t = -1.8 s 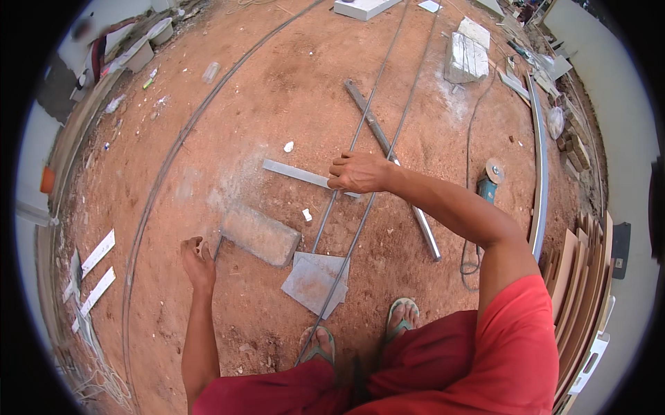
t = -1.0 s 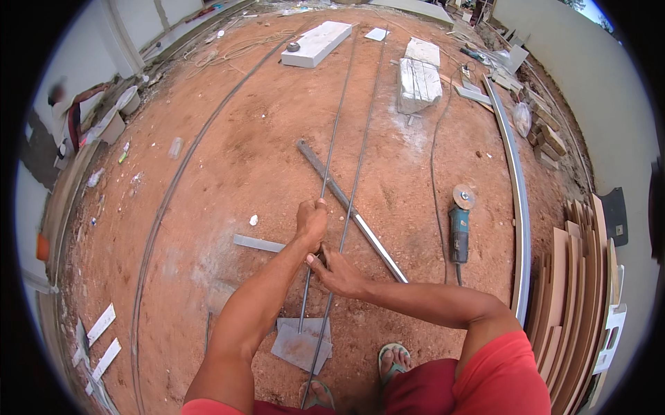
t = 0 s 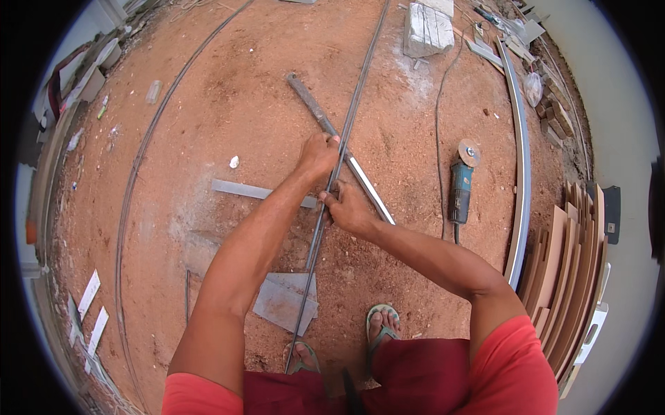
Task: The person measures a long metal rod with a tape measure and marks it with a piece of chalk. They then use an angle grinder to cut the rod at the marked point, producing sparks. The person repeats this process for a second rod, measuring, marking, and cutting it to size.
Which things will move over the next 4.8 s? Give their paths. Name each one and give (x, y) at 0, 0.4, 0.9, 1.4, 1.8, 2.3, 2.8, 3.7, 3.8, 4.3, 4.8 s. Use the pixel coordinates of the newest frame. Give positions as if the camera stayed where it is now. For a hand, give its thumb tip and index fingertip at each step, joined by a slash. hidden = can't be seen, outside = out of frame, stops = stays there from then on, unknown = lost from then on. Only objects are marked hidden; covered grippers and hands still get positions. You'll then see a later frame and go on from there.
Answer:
shorter steel rod: (351, 109) (346, 120) (336, 134) (336, 134) (336, 134) (336, 134) (336, 134) outside stops
long steel rod: (318, 233) (325, 234) (376, 75) stops
white chalk piece: (234, 162) (229, 159) (224, 156) (463, 353) (611, 323) hidden hidden hidden hidden hidden hidden
left hand: (334, 136)/(331, 147) (232, 156)/(230, 155) (230, 159)/(224, 156) (458, 351)/(450, 353) unknown
right hand: (323, 195)/(327, 199) (325, 191)/(335, 191) (320, 201)/(329, 196) (470, 373)/(469, 332) (606, 322)/(592, 330) (492, 74)/(491, 79) outside outside outside outside outside

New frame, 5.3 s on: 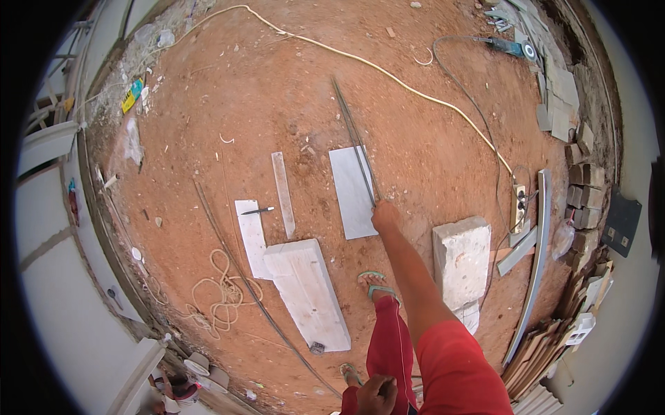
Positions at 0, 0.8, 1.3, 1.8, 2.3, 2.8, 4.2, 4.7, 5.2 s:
shorter steel rod: (370, 192) (367, 189) (380, 235) (395, 269) stops
white chalk piece: hidden hidden hidden hidden hidden outside (431, 387) (429, 387) outside
left hand: (393, 383)/(390, 381) (392, 385)/(390, 383) (392, 393)/(390, 393) (381, 400)/(379, 402) outside outside outside outside outside
right hand: (372, 209)/(379, 208) (373, 207)/(378, 206) (389, 256)/(396, 258) (403, 412)/(408, 408) outside outside (429, 388)/(430, 387) (427, 388)/(429, 387) outside

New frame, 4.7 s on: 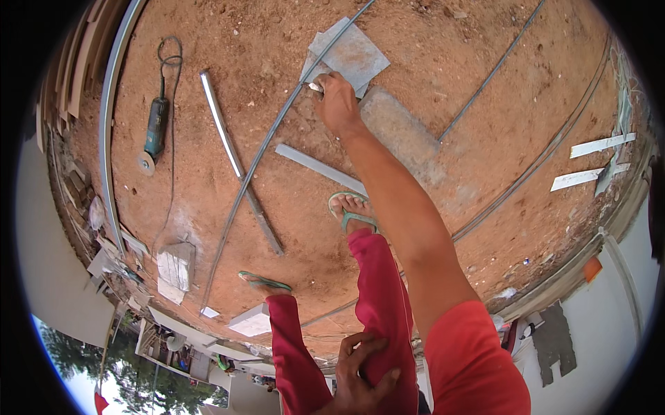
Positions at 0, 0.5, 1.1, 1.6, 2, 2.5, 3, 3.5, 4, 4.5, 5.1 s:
long steel rod: (291, 99) (291, 99) (291, 99) (291, 99) (291, 99) (291, 99) (291, 99) (305, 70) (299, 66) (302, 64) (308, 79)
white chalk piece: (316, 87) (432, 309) (504, 175) hidden hidden hidden (193, 58) (287, 83) (287, 81) (292, 77) (252, 44)
left hand: (395, 370)/(384, 342) (398, 346)/(387, 330) unknown
right hand: (316, 94)/(318, 82) (430, 307)/(437, 304) (529, 354)/(538, 345) unknown

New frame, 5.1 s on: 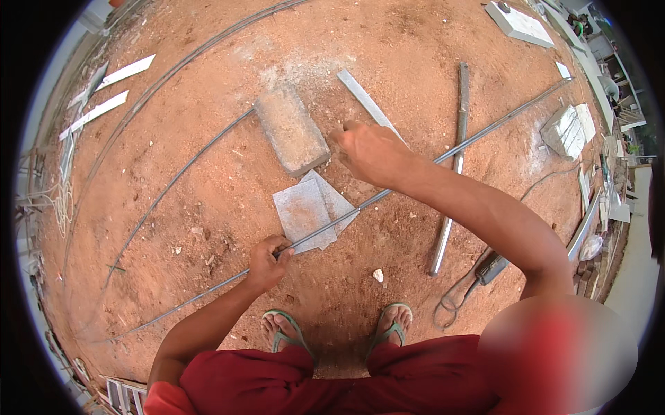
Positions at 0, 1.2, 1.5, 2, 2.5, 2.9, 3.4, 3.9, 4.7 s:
long steel rod: (348, 215) (308, 130) (331, 121) (336, 144) stops
teal angle grinder: (492, 267) (492, 267) (507, 250) (511, 242) (429, 190) (404, 175) (422, 199) (434, 213) (432, 166)
left hand: (292, 252)/(289, 250) (244, 166)/(241, 168) (245, 167)/(241, 164) (279, 178)/(272, 178) (424, 263)/(430, 225) (420, 245)/(400, 209) (410, 266)/(395, 231) (417, 263)/(404, 229) (411, 243)/(398, 210)
right hand: (351, 154)/(349, 145) (484, 228)/(492, 223) (483, 260)/(491, 271) (493, 260)/(496, 255) (430, 282)/(398, 233) (440, 223)/(420, 201) (461, 218)/(419, 196) (468, 219)/(436, 200) (413, 179)/(415, 173)

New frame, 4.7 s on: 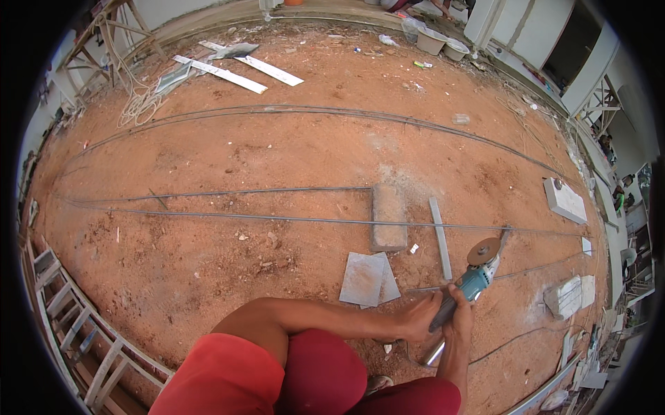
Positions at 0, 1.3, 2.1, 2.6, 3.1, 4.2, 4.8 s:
teal angle grinder: (470, 283) (438, 243) stops
left hand: (433, 328)/(436, 303) (353, 230)/(344, 230) stops
right hand: (455, 287)/(455, 285) (432, 260)/(440, 258) stops

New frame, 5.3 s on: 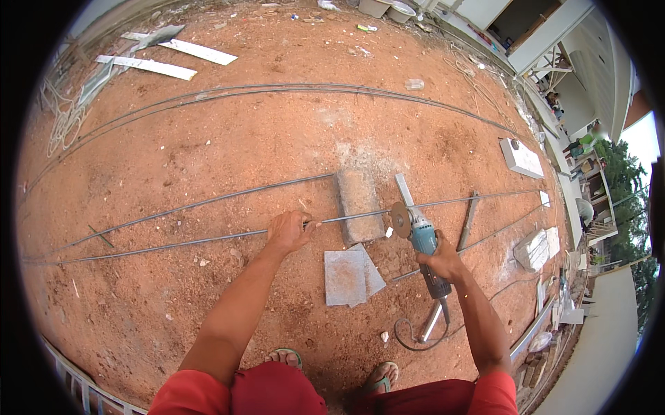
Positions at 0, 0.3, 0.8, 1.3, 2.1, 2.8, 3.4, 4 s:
long steel rod: (361, 215) (357, 214) (350, 205) (354, 188) (343, 200) (350, 202) (353, 201) (358, 206)
teal angle grinder: (424, 243) (450, 263) (490, 321) (474, 353) (470, 342) (473, 344) (472, 345) (493, 341)
left hand: (318, 226)/(309, 225) (311, 225)/(301, 225) (296, 215)/(282, 224) (280, 211)/(265, 209) (279, 230)/(270, 214) (282, 229)/(274, 221) (282, 221)/(272, 223) (293, 222)/(283, 225)
right hand: (420, 255)/(435, 233) (441, 274)/(457, 258) (492, 322)/(481, 318) (465, 350)/(467, 350) (466, 339)/(464, 345) (465, 344)/(465, 352) (450, 356)/(455, 362) (430, 221)/(435, 211)

